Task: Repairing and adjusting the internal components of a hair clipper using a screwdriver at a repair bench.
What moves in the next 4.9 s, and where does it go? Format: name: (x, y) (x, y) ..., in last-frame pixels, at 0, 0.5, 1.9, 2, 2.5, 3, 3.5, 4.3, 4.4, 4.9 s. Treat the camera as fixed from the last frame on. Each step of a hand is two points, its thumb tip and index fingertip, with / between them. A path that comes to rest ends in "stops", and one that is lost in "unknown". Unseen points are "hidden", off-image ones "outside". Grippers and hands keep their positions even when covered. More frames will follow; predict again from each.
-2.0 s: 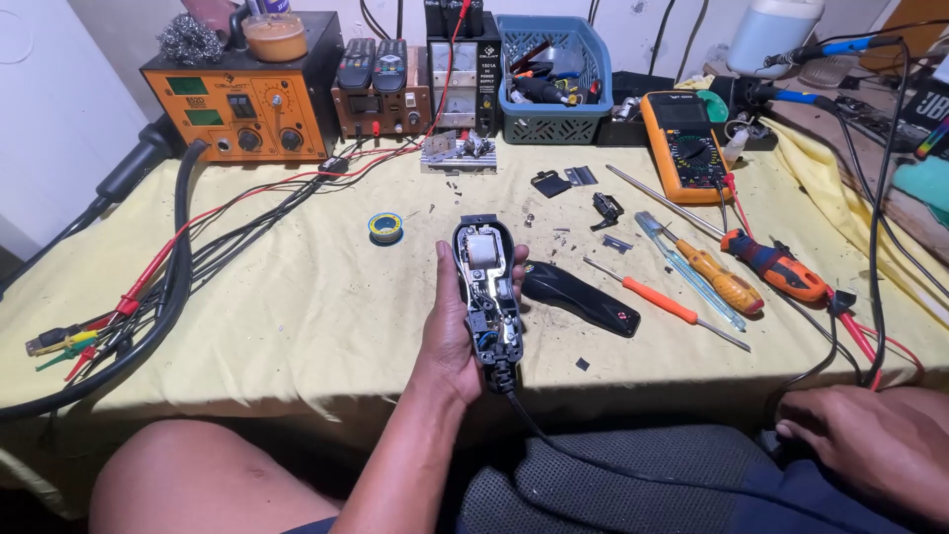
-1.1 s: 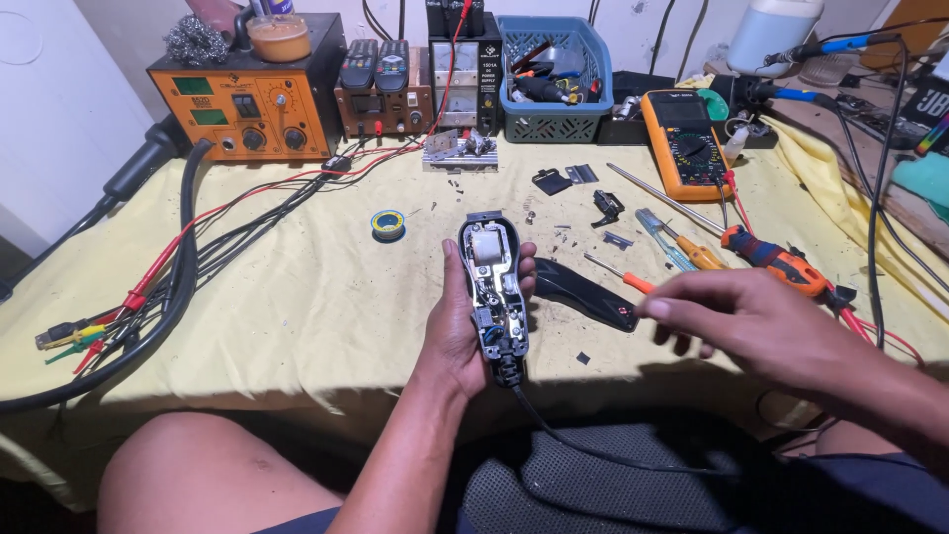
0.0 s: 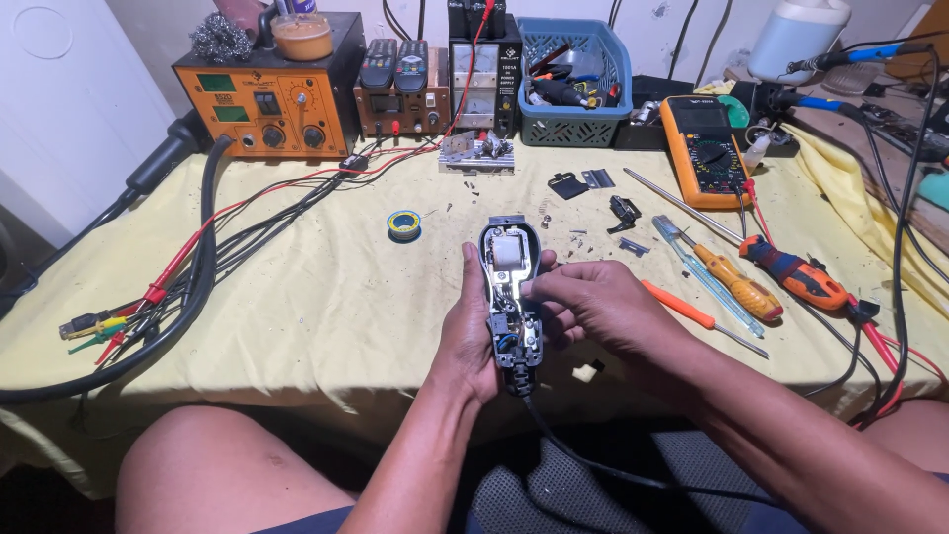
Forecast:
opened black hair clipper: (512, 297) (511, 296) (498, 292) (501, 293) (506, 290) (494, 289) stops
left hand: (474, 241)/(544, 254) (468, 244)/(549, 254) (447, 244)/(531, 270) (452, 243)/(536, 271) (465, 242)/(523, 242) (450, 240)/(507, 242) stops
right hand: (523, 294)/(528, 305) (538, 277)/(529, 301) (681, 307)/(676, 292) stops

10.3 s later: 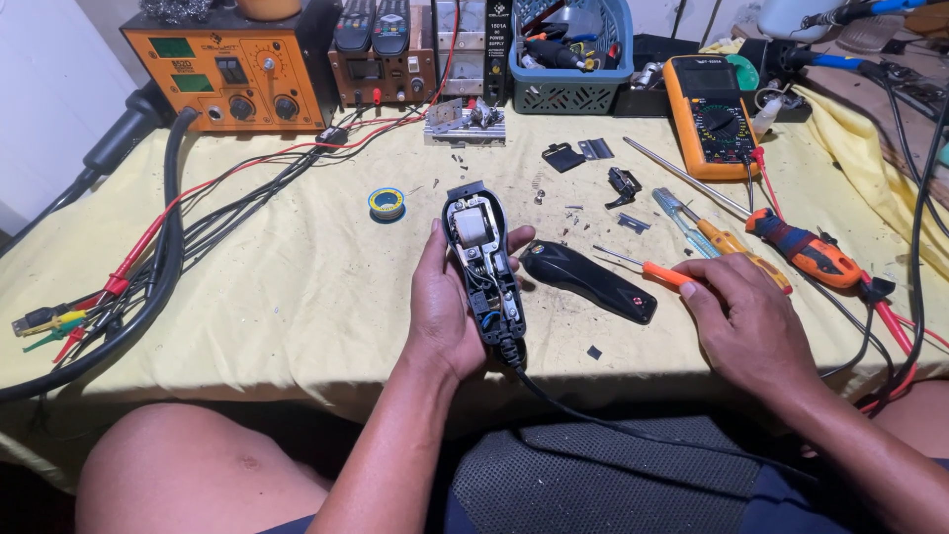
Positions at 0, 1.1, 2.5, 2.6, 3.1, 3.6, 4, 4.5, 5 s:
thin orange-handled screwdriver: (676, 277) (675, 278) (676, 251) (656, 251) (605, 263) (609, 269) (614, 272) (614, 264) (610, 262)
left hand: (439, 220)/(497, 219) (441, 216)/(500, 213) (443, 222)/(509, 226) (443, 223)/(506, 224) (447, 222)/(511, 225) (452, 222)/(519, 232) stops
right hand: (687, 283)/(678, 271) (687, 283)/(678, 271) (691, 259)/(680, 249) (671, 256)/(652, 258) (612, 262)/(588, 254) (614, 269)/(594, 264) (622, 274)/(598, 271) (620, 272)/(590, 257) (619, 270)/(590, 254)

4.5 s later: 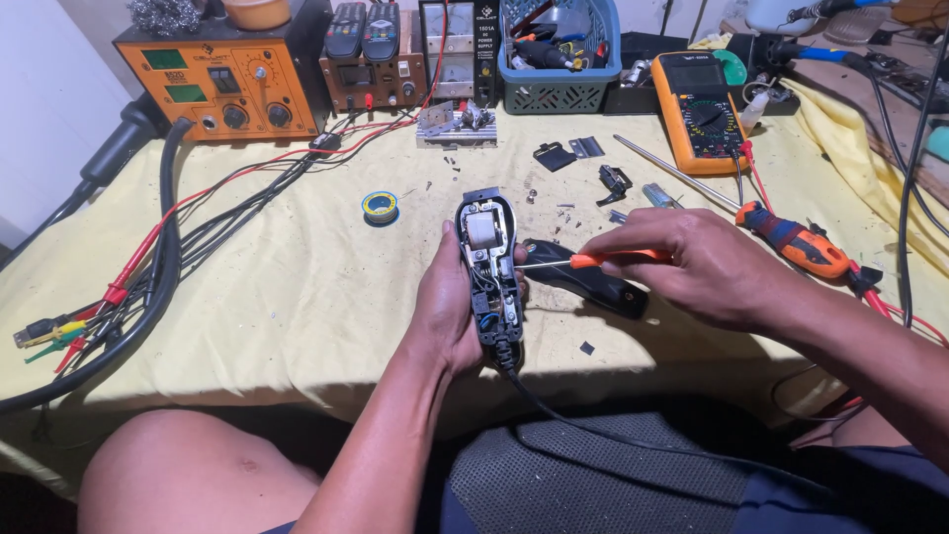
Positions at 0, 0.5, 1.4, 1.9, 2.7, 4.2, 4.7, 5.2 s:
right hand: (610, 267)/(580, 254) (608, 266)/(580, 250) (594, 255)/(579, 251) (596, 266)/(579, 250) (592, 260)/(575, 247) (586, 260)/(568, 241) (585, 259)/(572, 248) (591, 248)/(583, 238)

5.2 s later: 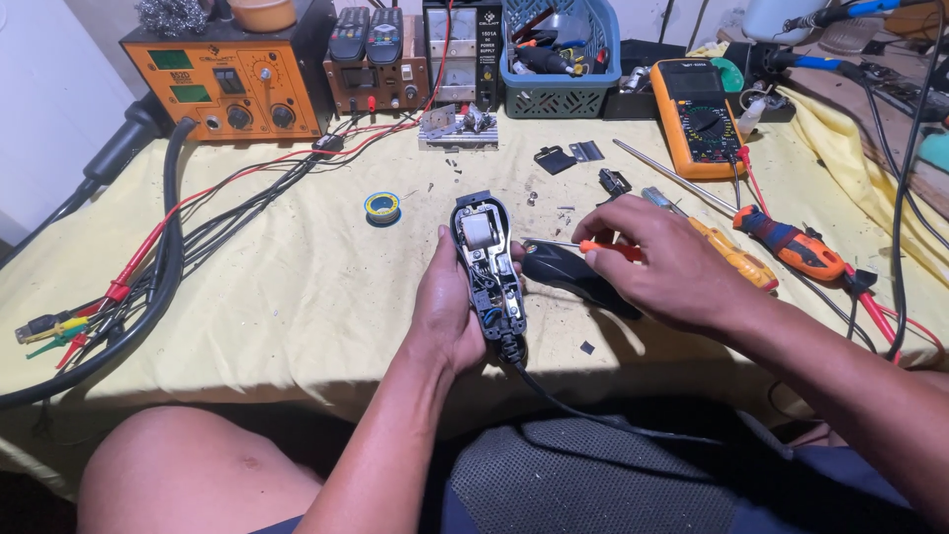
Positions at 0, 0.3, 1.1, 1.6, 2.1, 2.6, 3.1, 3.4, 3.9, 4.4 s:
thin orange-handled screwdriver: (611, 251) (555, 241) (553, 240) (567, 232) (590, 212) (547, 246) (539, 261) (533, 288) (532, 254) (549, 270)
left hand: (450, 241)/(506, 241) (451, 228)/(520, 228) (449, 225)/(533, 231) (449, 228)/(520, 227) (437, 228)/(494, 219) (443, 219)/(508, 219) (449, 219)/(514, 220) (439, 223)/(502, 222) stops
right hand: (590, 252)/(581, 242) (507, 257)/(511, 277) (505, 271)/(522, 282) (526, 258)/(537, 268) (564, 225)/(569, 235) (512, 269)/(510, 261) (509, 280)/(505, 273) (508, 304)/(494, 289) (538, 251)/(512, 255) (565, 263)/(549, 274)

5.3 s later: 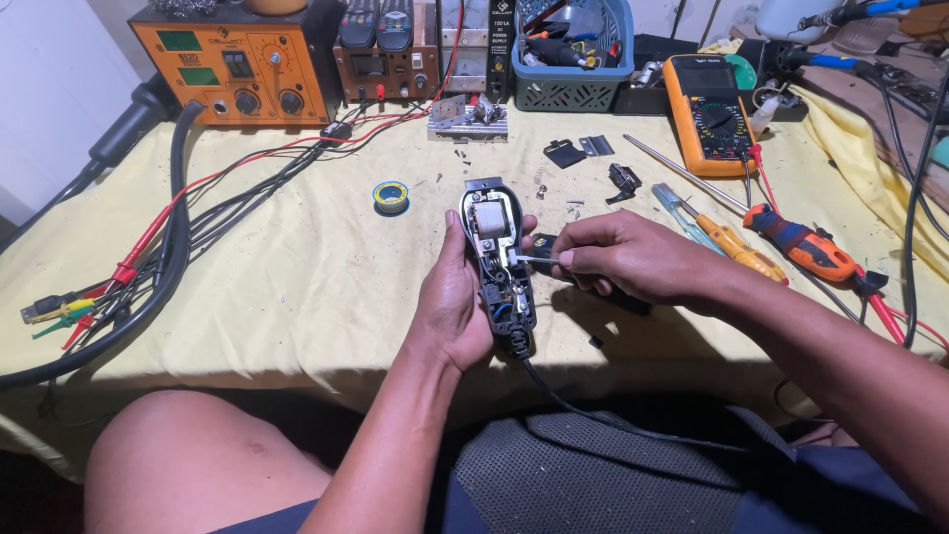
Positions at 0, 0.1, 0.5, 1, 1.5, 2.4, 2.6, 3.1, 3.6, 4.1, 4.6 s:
opened black hair clipper: (498, 263) (498, 263) (506, 262) (509, 265) (511, 263) (517, 252) (516, 252) (520, 253) (502, 264) (502, 264) (514, 267)
thin orange-handled screwdriver: (555, 261) (554, 261) (558, 257) (568, 247) (577, 238) (570, 211) (569, 210) (588, 210) (561, 245) (564, 244) (574, 216)
left hand: (456, 211)/(508, 212) (456, 212)/(508, 213) (465, 213)/(514, 223) (470, 209)/(529, 224) (473, 205)/(531, 221) (480, 201)/(500, 210) (480, 203)/(500, 211) (481, 207)/(502, 214) (438, 204)/(508, 213) (516, 256)/(501, 234) (529, 258)/(511, 225)
right hand: (567, 259)/(549, 276) (566, 258)/(550, 276) (568, 243)/(567, 267) (524, 260)/(560, 297) (541, 262)/(540, 259) (534, 235)/(547, 256) (537, 237)/(548, 258) (546, 244)/(556, 256) (574, 255)/(556, 277) (580, 248)/(561, 264) (537, 245)/(539, 248)

